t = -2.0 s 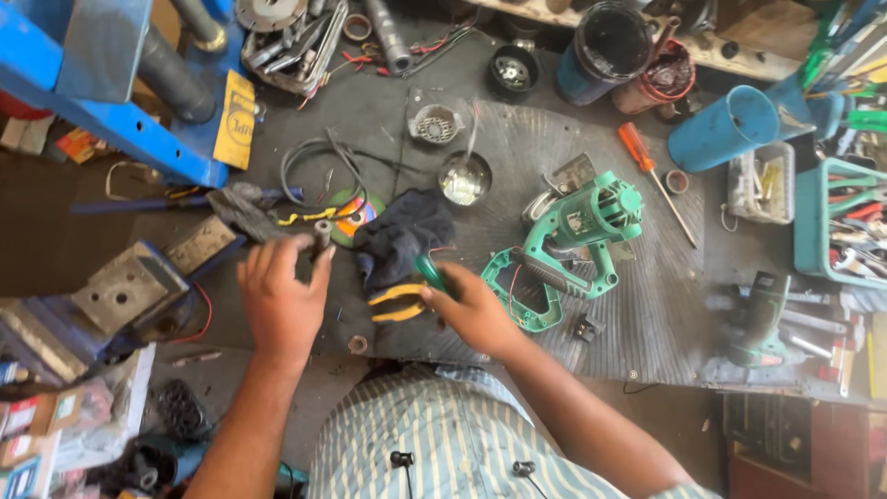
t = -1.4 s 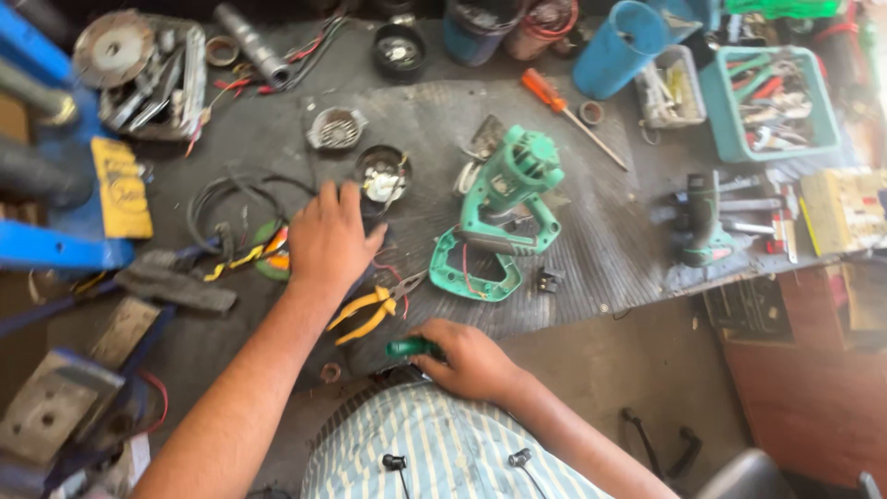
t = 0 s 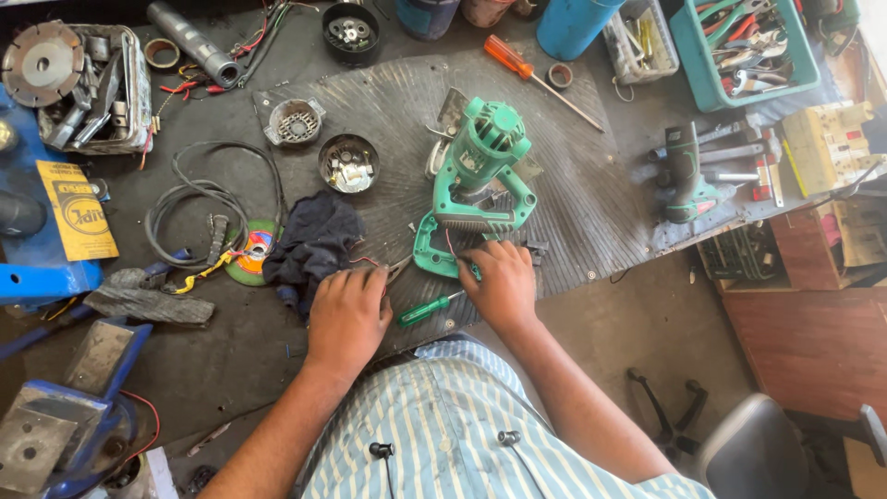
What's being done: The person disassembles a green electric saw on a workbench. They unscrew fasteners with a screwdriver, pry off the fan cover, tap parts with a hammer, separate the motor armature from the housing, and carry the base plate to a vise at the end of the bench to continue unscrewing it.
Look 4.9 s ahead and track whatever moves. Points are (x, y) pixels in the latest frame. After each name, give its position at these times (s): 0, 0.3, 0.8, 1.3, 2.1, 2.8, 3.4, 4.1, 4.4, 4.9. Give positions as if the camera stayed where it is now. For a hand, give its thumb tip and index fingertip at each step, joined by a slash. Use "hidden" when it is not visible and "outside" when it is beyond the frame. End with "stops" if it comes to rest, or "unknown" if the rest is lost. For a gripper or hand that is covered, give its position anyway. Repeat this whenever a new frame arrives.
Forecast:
green electric saw body: (484, 164) (484, 164) (484, 164) (484, 164) (484, 164) (484, 164) (491, 154) (557, 104) (532, 185) (538, 163)
green plastic handle half: (441, 252) (441, 252) (441, 252) (441, 252) (441, 252) (441, 252) (441, 252) (448, 225) (350, 212) (338, 191)
thin red wires: (452, 248) (407, 274) (398, 255) (357, 259) (175, 223) stops
small black switch: (536, 252) (536, 252) (536, 252) (536, 252) (537, 257) (304, 203) (303, 104) stops
yellow-handled pliers: (395, 270) (367, 297) (358, 300) stops
left hand: (386, 301)/(384, 269) (369, 282)/(358, 250) (358, 242)/(349, 238) (332, 247)/(328, 241) (399, 283)/(402, 257) (325, 194)/(317, 183) (451, 263)/(449, 246) (506, 239)/(485, 215) (436, 225)/(408, 216) (439, 195)/(408, 168)
right hand: (461, 265)/(465, 256) (449, 291)/(449, 284) (441, 285)/(440, 281) (403, 306)/(398, 291) (535, 263)/(543, 230) (418, 322)/(431, 261) (485, 226)/(484, 197) (580, 135)/(586, 119) (567, 244)/(574, 215) (572, 226)/(574, 198)

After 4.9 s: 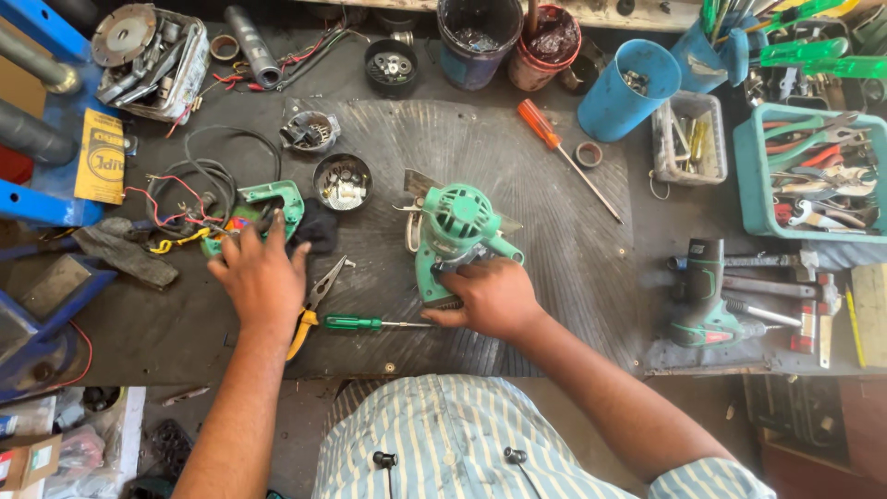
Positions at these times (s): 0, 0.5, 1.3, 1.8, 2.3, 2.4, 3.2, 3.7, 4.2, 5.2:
green electric saw body: (460, 238) (454, 221) (456, 222) (456, 222) (456, 222) (456, 222) (459, 257) stops
green plastic handle half: (270, 211) (257, 173) (229, 198) stops
orange-handled screwdriver: (561, 151) (561, 151) (561, 151) (526, 121) (682, 168) (663, 182) (484, 179) (477, 176) (490, 179) (484, 187)
dark cloth rag: (310, 233) (293, 200) (243, 238) stops
left hand: (309, 241)/(278, 206) (292, 183)/(261, 145) (340, 124)/(327, 88) (436, 166)/(448, 133) (536, 419)/(569, 398) (543, 406)/(574, 377) (527, 210)/(510, 196) (531, 196)/(507, 199) (523, 181)/(514, 180) (520, 195)/(517, 191)
right hand: (428, 316)/(449, 286) (460, 280)/(465, 254) (537, 158)/(556, 129) (527, 105)/(539, 60) (759, 122)/(658, 125) (751, 129)/(641, 138) (616, 108)/(556, 119) (599, 116)/(542, 128) (581, 109)/(561, 104) (640, 95)/(576, 96)

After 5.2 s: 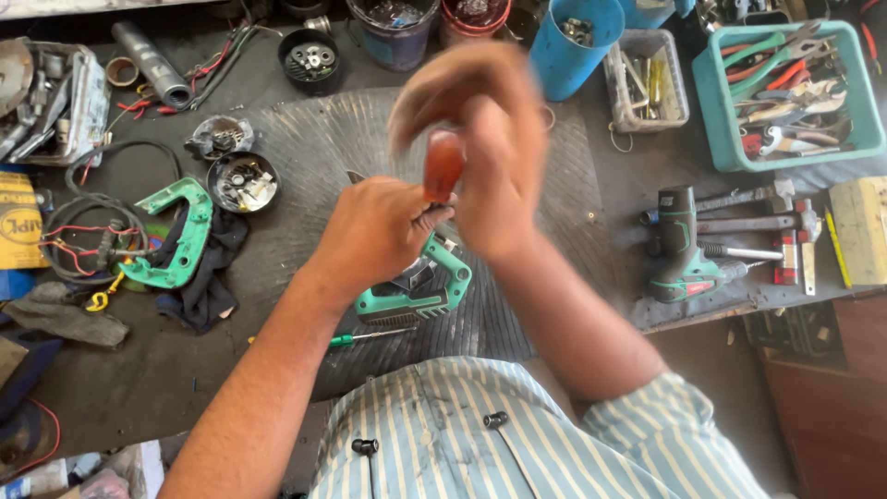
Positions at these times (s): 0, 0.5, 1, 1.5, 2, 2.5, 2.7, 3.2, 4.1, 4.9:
green electric saw body: (412, 268) (405, 275) (381, 287) (390, 276) (406, 273) (404, 259) (403, 260) (410, 274) (425, 278) (409, 270)
orange-handled screwdriver: (441, 177) (432, 190) (402, 195) (389, 213) (445, 201) (462, 168) (470, 183) (440, 176) (480, 200) (436, 179)
left hand: (449, 213)/(447, 208) (446, 233)/(444, 227) (400, 247)/(394, 236) (414, 234)/(393, 232) (433, 233)/(426, 227) (425, 213)/(426, 174) (398, 158)/(421, 90) (507, 185)/(457, 129) (495, 233)/(519, 162) (517, 203)/(484, 114)

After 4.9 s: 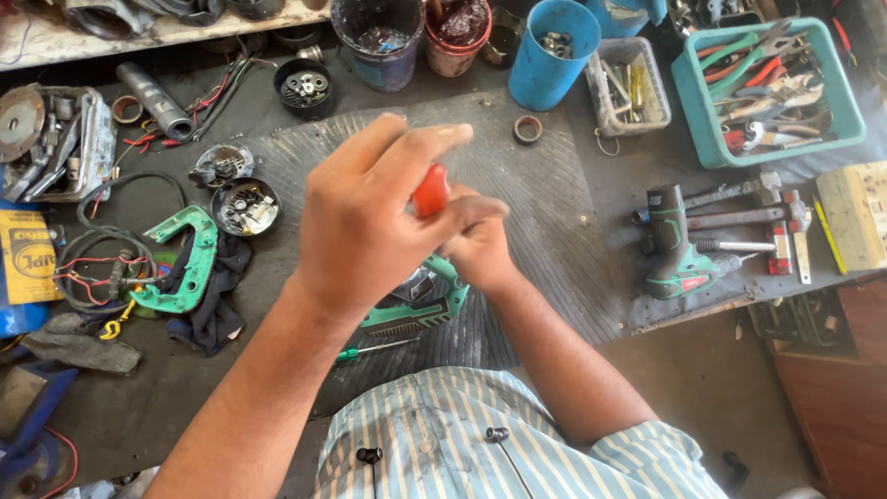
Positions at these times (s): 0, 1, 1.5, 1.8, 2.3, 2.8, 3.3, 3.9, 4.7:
green electric saw body: (413, 281) (411, 279) (411, 280) (411, 282) (409, 282) (411, 282) (413, 284) (408, 269) (401, 262)
orange-handled screwdriver: (431, 194) (461, 187) (450, 186) (456, 192) (471, 193) (459, 192) (478, 194) (282, 168) (307, 237)
left hand: (503, 211)/(467, 135) (448, 222)/(449, 199) (455, 230)/(441, 208) (454, 235)/(436, 212) (454, 230)/(448, 206) (459, 231)/(439, 205) (460, 232)/(448, 205) (370, 201)/(356, 181) (295, 276)/(292, 257)
right hand: (441, 217)/(429, 201) (433, 232)/(434, 215) (434, 234)/(435, 218) (437, 233)/(433, 212) (435, 234)/(432, 212) (441, 231)/(441, 206) (443, 230)/(447, 210) (438, 258)/(432, 243) (434, 233)/(431, 219)

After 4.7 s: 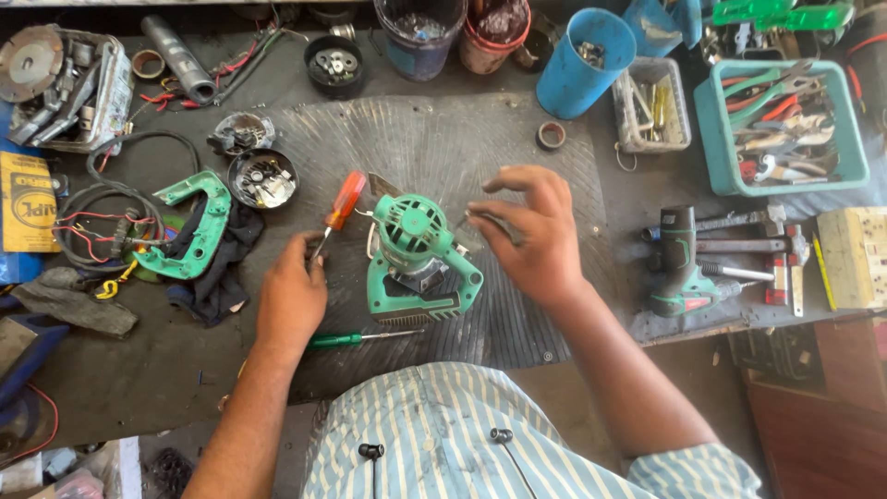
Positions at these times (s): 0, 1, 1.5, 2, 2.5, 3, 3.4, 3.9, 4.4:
green electric saw body: (417, 256) (417, 256) (417, 256) (406, 259) (405, 260) (404, 272) (392, 274) (401, 289) (409, 289)
orange-handled screwdriver: (335, 218) (316, 225) (264, 198) (223, 274) (237, 279) (309, 279) (293, 285) (205, 310) (184, 323)
left hand: (319, 255)/(318, 236) (287, 271)/(259, 261) (244, 251)/(252, 258) (254, 314)/(251, 302) (265, 325)/(265, 311) (289, 327)/(295, 307) (302, 311)/(310, 281) (305, 303)/(322, 270) (313, 311)/(324, 258)
right hand: (474, 227)/(474, 213) (365, 360)/(363, 345) (321, 384)/(322, 345) (309, 387)/(304, 366) (315, 391)/(311, 370) (255, 431)/(308, 318) (260, 278)/(252, 244) (227, 269)/(251, 300) (168, 259)/(220, 304)

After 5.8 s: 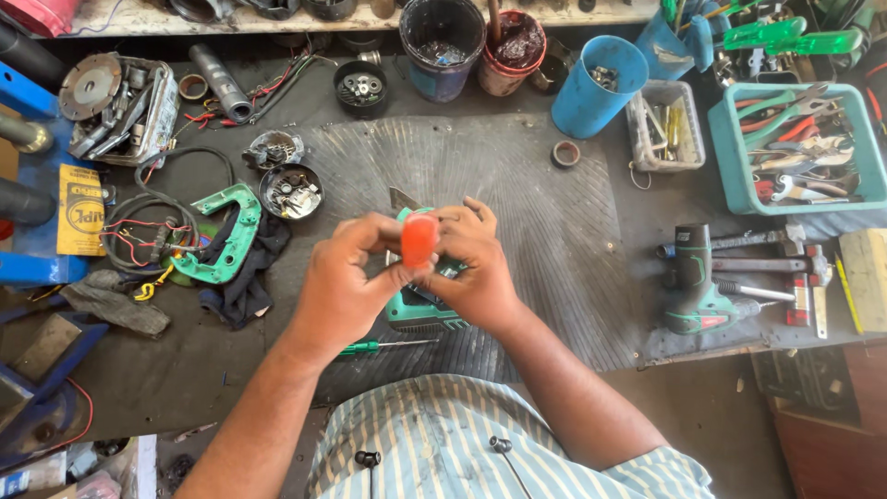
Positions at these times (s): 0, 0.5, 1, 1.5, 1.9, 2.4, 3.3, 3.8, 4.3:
green electric saw body: (423, 284) (414, 272) (411, 277) (409, 286) (409, 279) (406, 285) (405, 283) (418, 277) (422, 261)
orange-handled screwdriver: (419, 247) (417, 238) (418, 240) (402, 243) (379, 245) (407, 247) (394, 241) (400, 220) (501, 222)
left hand: (426, 270)/(410, 237) (421, 260)/(408, 243) (419, 257)/(402, 243) (426, 266)/(405, 240) (415, 272)/(409, 231) (416, 276)/(416, 242) (419, 272)/(407, 239) (402, 285)/(382, 260) (404, 281)/(393, 271)
right hand: (411, 278)/(417, 255) (408, 275)/(409, 247) (404, 272)/(405, 247) (404, 272)/(405, 254) (399, 277)/(408, 260) (398, 277)/(400, 250) (398, 277)/(401, 255) (404, 263)/(403, 246) (466, 255)/(456, 246)

